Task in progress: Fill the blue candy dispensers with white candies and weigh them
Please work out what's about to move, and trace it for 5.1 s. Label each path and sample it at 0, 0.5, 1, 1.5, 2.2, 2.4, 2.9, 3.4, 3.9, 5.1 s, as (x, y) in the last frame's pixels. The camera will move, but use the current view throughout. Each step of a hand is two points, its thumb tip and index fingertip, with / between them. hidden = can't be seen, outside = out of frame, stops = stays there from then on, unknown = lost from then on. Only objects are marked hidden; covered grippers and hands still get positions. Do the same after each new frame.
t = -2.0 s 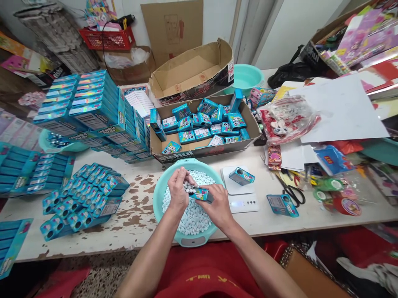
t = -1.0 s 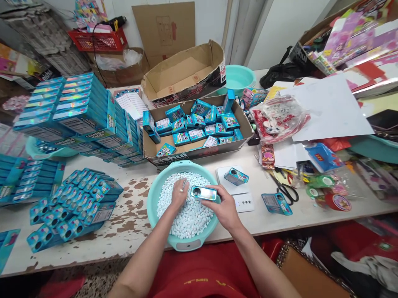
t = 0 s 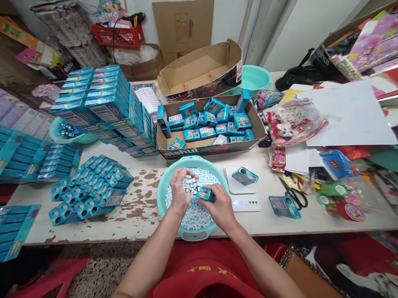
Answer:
blue candy dispenser: (204, 194) (206, 193) (208, 191) (211, 189) (252, 234) (239, 225) (235, 220) stops
blue candy dispenser: (245, 175) (245, 175) (245, 175) (245, 175) (245, 175) (245, 175) (247, 175) (211, 188) (209, 186) (248, 178)
left hand: (187, 169)/(188, 173) (193, 165)/(195, 173) (196, 163)/(198, 173) (191, 159)/(194, 171) unknown
right hand: (202, 197)/(202, 188) (205, 196)/(205, 187) (207, 194)/(207, 185) (210, 194)/(213, 185) (250, 238)/(251, 228) (240, 229)/(242, 222) (248, 177)/(257, 171) (209, 191)/(211, 182) (207, 188)/(209, 180) (276, 196)/(276, 191)

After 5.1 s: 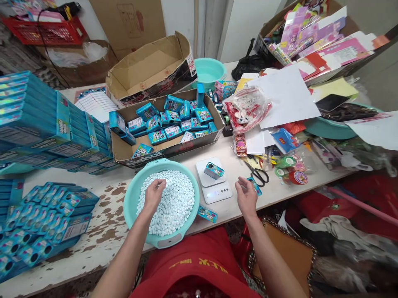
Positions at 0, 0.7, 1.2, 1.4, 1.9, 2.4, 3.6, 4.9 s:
blue candy dispenser: (214, 171) (214, 171) (199, 176) (177, 190) (172, 191) (213, 171) (217, 169) (182, 190)
left hand: (166, 181)/(165, 182) (173, 188)/(172, 188) (154, 178)/(157, 186) (145, 172)/(149, 182) (142, 169)/(148, 180) (165, 185)/(164, 184) (203, 164)/(203, 160) (155, 165)/(163, 181)
right hand: (237, 182)/(238, 178) (219, 178)/(226, 169) (196, 180)/(200, 171) (174, 195)/(176, 185) (171, 196)/(172, 186) (212, 172)/(216, 166) (254, 189)/(264, 184) (176, 192)/(179, 183)

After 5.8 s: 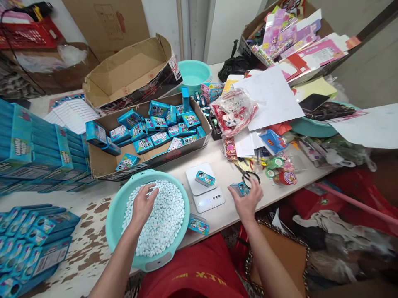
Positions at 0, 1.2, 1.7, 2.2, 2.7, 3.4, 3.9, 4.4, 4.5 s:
blue candy dispenser: (205, 179) (195, 172) (76, 238) (79, 237) stops
blue candy dispenser: (240, 190) (223, 186) (204, 180) (204, 180) (203, 178) (161, 208) (200, 181) (205, 179) (205, 179)
left hand: (157, 188)/(157, 185) (194, 177)/(191, 169) (80, 234)/(65, 238) (91, 216)/(84, 211) (166, 200)/(162, 206) (123, 191)/(132, 206) (153, 195)/(150, 189) (156, 188)/(156, 185) (159, 187)/(159, 184)
right hand: (228, 186)/(245, 178) (220, 188)/(226, 184) (221, 181)/(225, 175) (229, 185)/(228, 181) (199, 180)/(206, 175) (155, 216)/(159, 204) (193, 186)/(199, 179) (234, 187)/(238, 179) (240, 190)/(243, 184)

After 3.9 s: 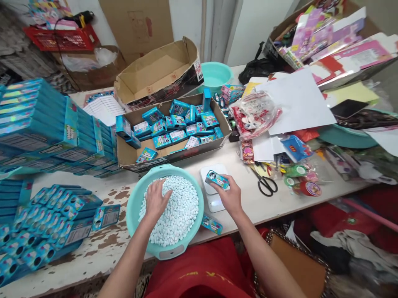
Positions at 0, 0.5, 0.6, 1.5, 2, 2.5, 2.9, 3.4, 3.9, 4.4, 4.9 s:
blue candy dispenser: (211, 224) (211, 224) (211, 224) (211, 224) (211, 224) (212, 225) (212, 225) (213, 226) (227, 195) (219, 180) (194, 191)
blue candy dispenser: (217, 180) (221, 179) (221, 179) (221, 180) (219, 181) (175, 202) (158, 208) (114, 218) stops
left hand: (171, 188)/(168, 182) (175, 181)/(174, 178) (177, 181)/(176, 178) (176, 188)/(177, 185) (171, 195)/(170, 195) (161, 200)/(169, 201) (149, 215)/(153, 201) (117, 220)/(106, 217) (151, 206)/(151, 201) (173, 199)/(170, 205) (153, 183)/(155, 191)
right hand: (211, 183)/(217, 177) (252, 189)/(256, 183) (258, 193)/(261, 188) (222, 185)/(229, 175) (215, 185)/(221, 178) (171, 206)/(172, 198) (165, 213)/(168, 196) (209, 228)/(212, 216) (225, 198)/(229, 191) (230, 181)/(233, 175) (194, 196)/(196, 185)

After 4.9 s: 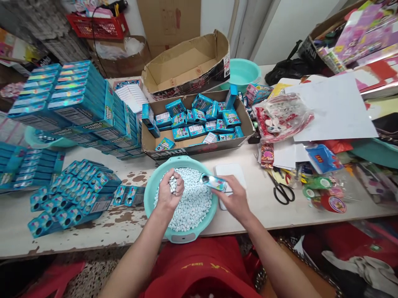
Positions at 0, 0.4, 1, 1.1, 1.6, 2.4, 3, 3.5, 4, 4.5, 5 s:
blue candy dispenser: (214, 183) (193, 191) (197, 190) (211, 191) (239, 175) stops
blue candy dispenser: (165, 145) (165, 145) (165, 145) (165, 145) (168, 143) (166, 137) (195, 208) (221, 212) (228, 204) (195, 197) (193, 198)
left hand: (176, 169)/(177, 176) (176, 167)/(179, 176) (179, 163)/(179, 169) (177, 167)/(178, 172) (170, 140)/(169, 135) (176, 139)/(168, 127) (196, 205)/(199, 196) (199, 187)/(198, 184) (199, 189)/(196, 189) (177, 179)/(176, 182) (175, 172)/(176, 178)
right hand: (214, 188)/(217, 177) (192, 196)/(194, 187) (198, 196)/(199, 185) (210, 196)/(213, 185) (240, 176)/(245, 173) (246, 192)/(250, 183) (197, 239)/(202, 211) (218, 218)/(225, 208) (223, 206)/(229, 197) (189, 202)/(191, 193) (184, 200)/(186, 191)

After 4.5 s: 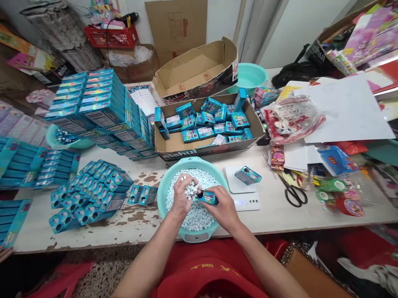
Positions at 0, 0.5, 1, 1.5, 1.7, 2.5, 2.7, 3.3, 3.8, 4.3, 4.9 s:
blue candy dispenser: (207, 197) (204, 197) (206, 194) (207, 193) (207, 192) (219, 188) (222, 189) (211, 195) (208, 195) (209, 193) (222, 193)
left hand: (192, 178)/(191, 181) (191, 171)/(191, 177) (193, 169)/(196, 178) (193, 168)/(196, 171) (195, 168)/(197, 171) (201, 185)/(199, 184) (202, 186)/(199, 190) (194, 171)/(195, 177) (195, 166)/(196, 175) (197, 168)/(198, 175) (193, 164)/(193, 169)
right hand: (203, 201)/(205, 192) (198, 199)/(200, 190) (199, 198)/(201, 190) (199, 196)/(202, 186) (200, 195)/(202, 186) (213, 197)/(218, 186) (216, 194)/(221, 185) (203, 198)/(206, 189) (200, 197)/(203, 188) (202, 197)/(204, 187) (210, 198)/(215, 188)

